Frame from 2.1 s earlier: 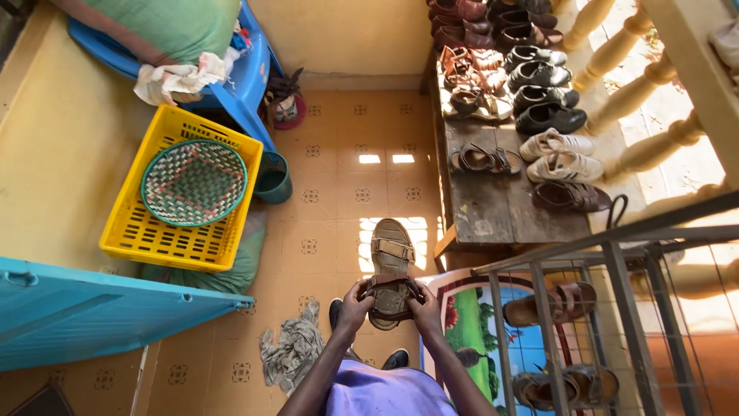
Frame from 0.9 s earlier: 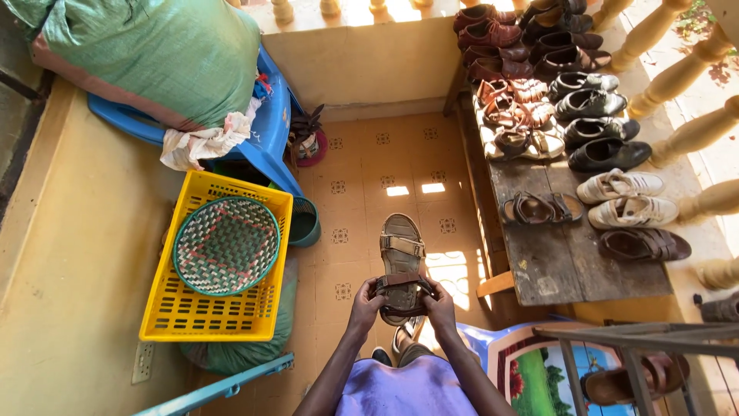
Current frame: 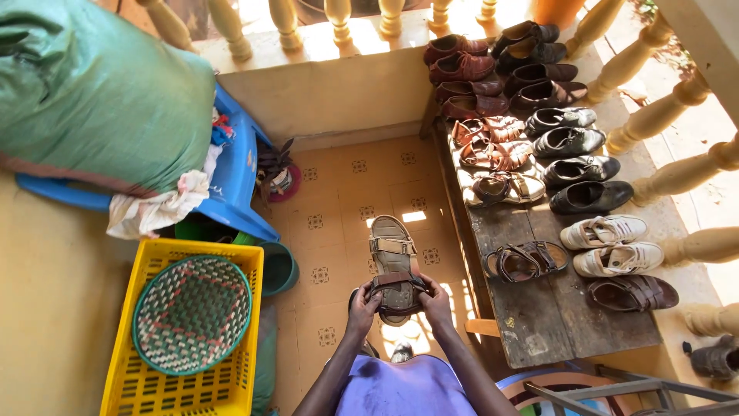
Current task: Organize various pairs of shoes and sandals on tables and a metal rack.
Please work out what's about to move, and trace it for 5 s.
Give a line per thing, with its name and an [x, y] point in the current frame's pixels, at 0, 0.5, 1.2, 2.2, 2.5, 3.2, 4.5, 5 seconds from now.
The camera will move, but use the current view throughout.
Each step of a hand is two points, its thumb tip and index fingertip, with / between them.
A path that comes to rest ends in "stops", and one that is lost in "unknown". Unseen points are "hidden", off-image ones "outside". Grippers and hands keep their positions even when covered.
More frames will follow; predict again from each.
tan sandal with dark brown ankle strap: [394, 269] [401, 233] [445, 210] [491, 209] [496, 214] [493, 235] [491, 237] [501, 226]
cream sandal with dark ankle strap: [505, 188] [505, 188] [505, 188] [505, 188] [505, 188] [489, 194] [484, 197] [491, 193]
left hand: [379, 292]/[377, 281] [380, 241]/[382, 231] [428, 200]/[432, 195] [480, 183]/[487, 182] [492, 180]/[499, 180] [477, 183]/[467, 171] [467, 179]/[462, 175] [471, 181]/[469, 180]
right hand: [420, 296]/[419, 275] [414, 250]/[419, 235] [456, 218]/[464, 210] [486, 202]/[498, 211] [486, 218]/[500, 225] [487, 234]/[496, 248] [481, 239]/[503, 243] [489, 222]/[512, 229]

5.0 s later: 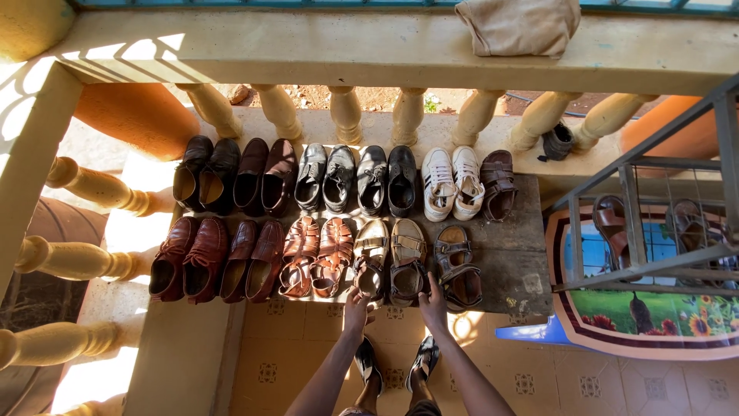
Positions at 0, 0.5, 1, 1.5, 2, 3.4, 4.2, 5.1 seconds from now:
left hand: [368, 295]/[358, 289] [376, 288]/[379, 279] [428, 311]/[438, 290] [513, 352]/[517, 324] [621, 399]/[616, 365] outside outside outside
right hand: [419, 291]/[430, 269] [435, 305]/[444, 286] [469, 328]/[478, 311] [544, 367]/[550, 348] [629, 412]/[635, 393] outside outside outside

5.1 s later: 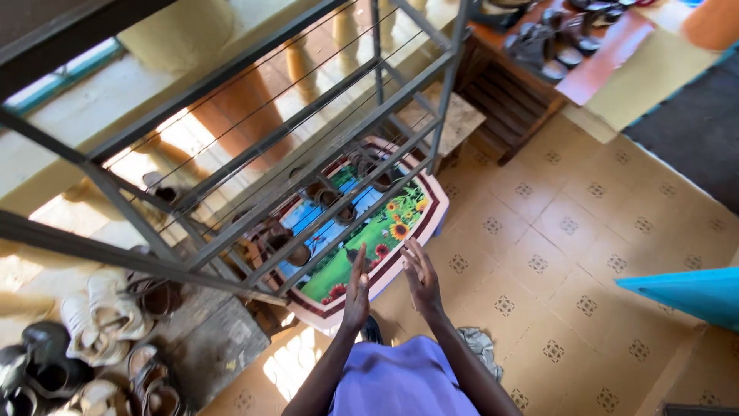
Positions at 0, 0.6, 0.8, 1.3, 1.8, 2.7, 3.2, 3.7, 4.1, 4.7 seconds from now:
reddish-brown buckled slide sandal: [274, 237] [274, 237] [274, 237] [274, 237] [274, 237] [265, 240] [273, 246] [311, 264] [347, 270] [401, 251]
left hand: [364, 276]/[360, 246] [346, 263]/[334, 240] [344, 266]/[331, 248] [317, 284]/[313, 275] [290, 278]/[290, 273] [271, 248]/[254, 248] [267, 259]/[260, 259] [301, 279]/[291, 273] [335, 284]/[327, 277] [399, 269]/[384, 253]
right hand: [407, 264]/[414, 240] [380, 238]/[377, 214] [372, 237]/[365, 215] [350, 251]/[342, 234] [323, 254]/[319, 245] [292, 254]/[294, 239] [294, 259]/[299, 243] [330, 274]/[325, 253] [364, 290]/[361, 264] [415, 273]/[414, 253]

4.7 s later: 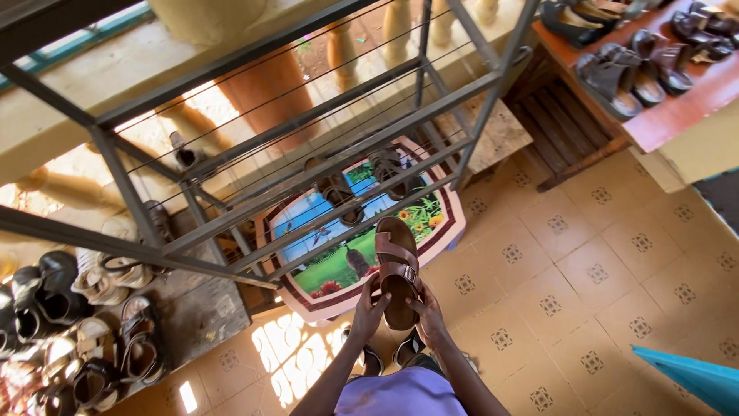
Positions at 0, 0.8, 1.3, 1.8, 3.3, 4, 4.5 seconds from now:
reddish-brown buckled slide sandal: [397, 273] [511, 240] [562, 218] [609, 212] outside outside outside
left hand: [389, 293]/[379, 271] [497, 274]/[485, 253] [536, 244]/[532, 228] [570, 237]/[567, 225] outside outside outside
right hand: [406, 300]/[411, 277] [518, 279]/[517, 259] [544, 255]/[550, 245] [592, 243]/[596, 236] outside outside outside

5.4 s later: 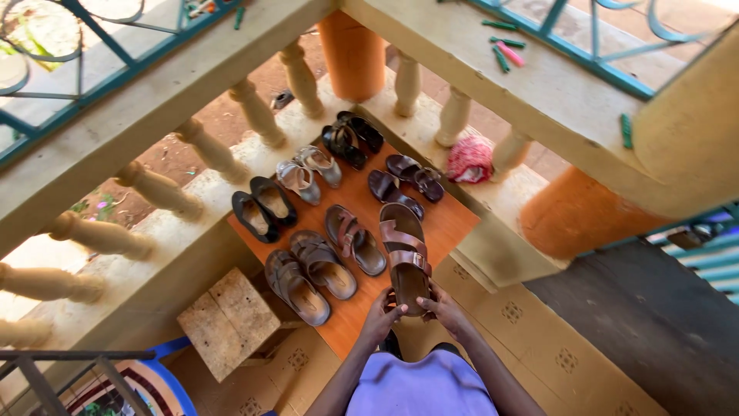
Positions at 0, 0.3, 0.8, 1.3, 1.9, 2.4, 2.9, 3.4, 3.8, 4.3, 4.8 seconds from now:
reddish-brown buckled slide sandal: [405, 258] [397, 245] [391, 225] [398, 214] [400, 214] [399, 213] [395, 210] [390, 212] [388, 209] stops
dark purple heeled sandal: [393, 193] [393, 193] [393, 193] [393, 193] [393, 193] [393, 193] [393, 193] [410, 187] stops
left hand: [406, 305]/[399, 286] [404, 290]/[394, 274] [411, 259]/[392, 250] [414, 240]/[394, 239] [403, 233]/[375, 230] [403, 233]/[374, 231] [416, 233]/[395, 227] [424, 236]/[406, 233] [424, 234]/[406, 229] [422, 233]/[405, 228] [409, 226]/[389, 221]
right hand: [418, 299]/[419, 279] [414, 281]/[411, 267] [415, 249]/[411, 242] [419, 229]/[414, 230] [422, 227]/[418, 225] [420, 224]/[419, 222] [420, 222]/[417, 212] [440, 206]/[431, 192] [433, 215]/[427, 202] [430, 217]/[425, 204] [426, 220]/[417, 210]

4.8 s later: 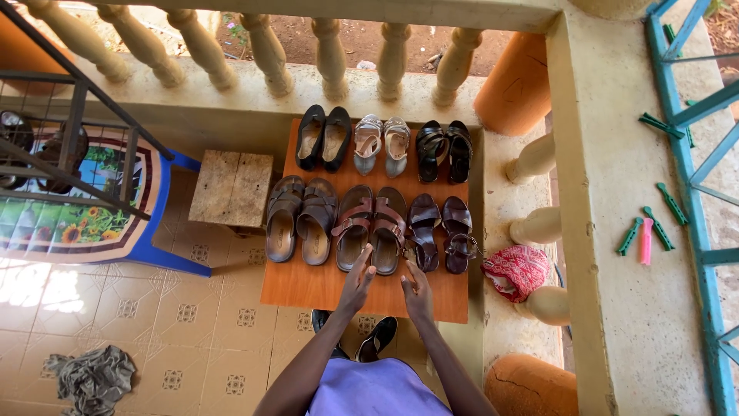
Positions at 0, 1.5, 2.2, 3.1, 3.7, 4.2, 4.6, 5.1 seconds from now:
left hand: [373, 269]/[369, 246] [119, 363]/[129, 324] [52, 397]/[57, 368] outside outside outside outside outside
right hand: [402, 276]/[407, 260] [191, 306]/[191, 286] [105, 329]/[99, 313] [8, 323]/[2, 309] outside outside outside outside

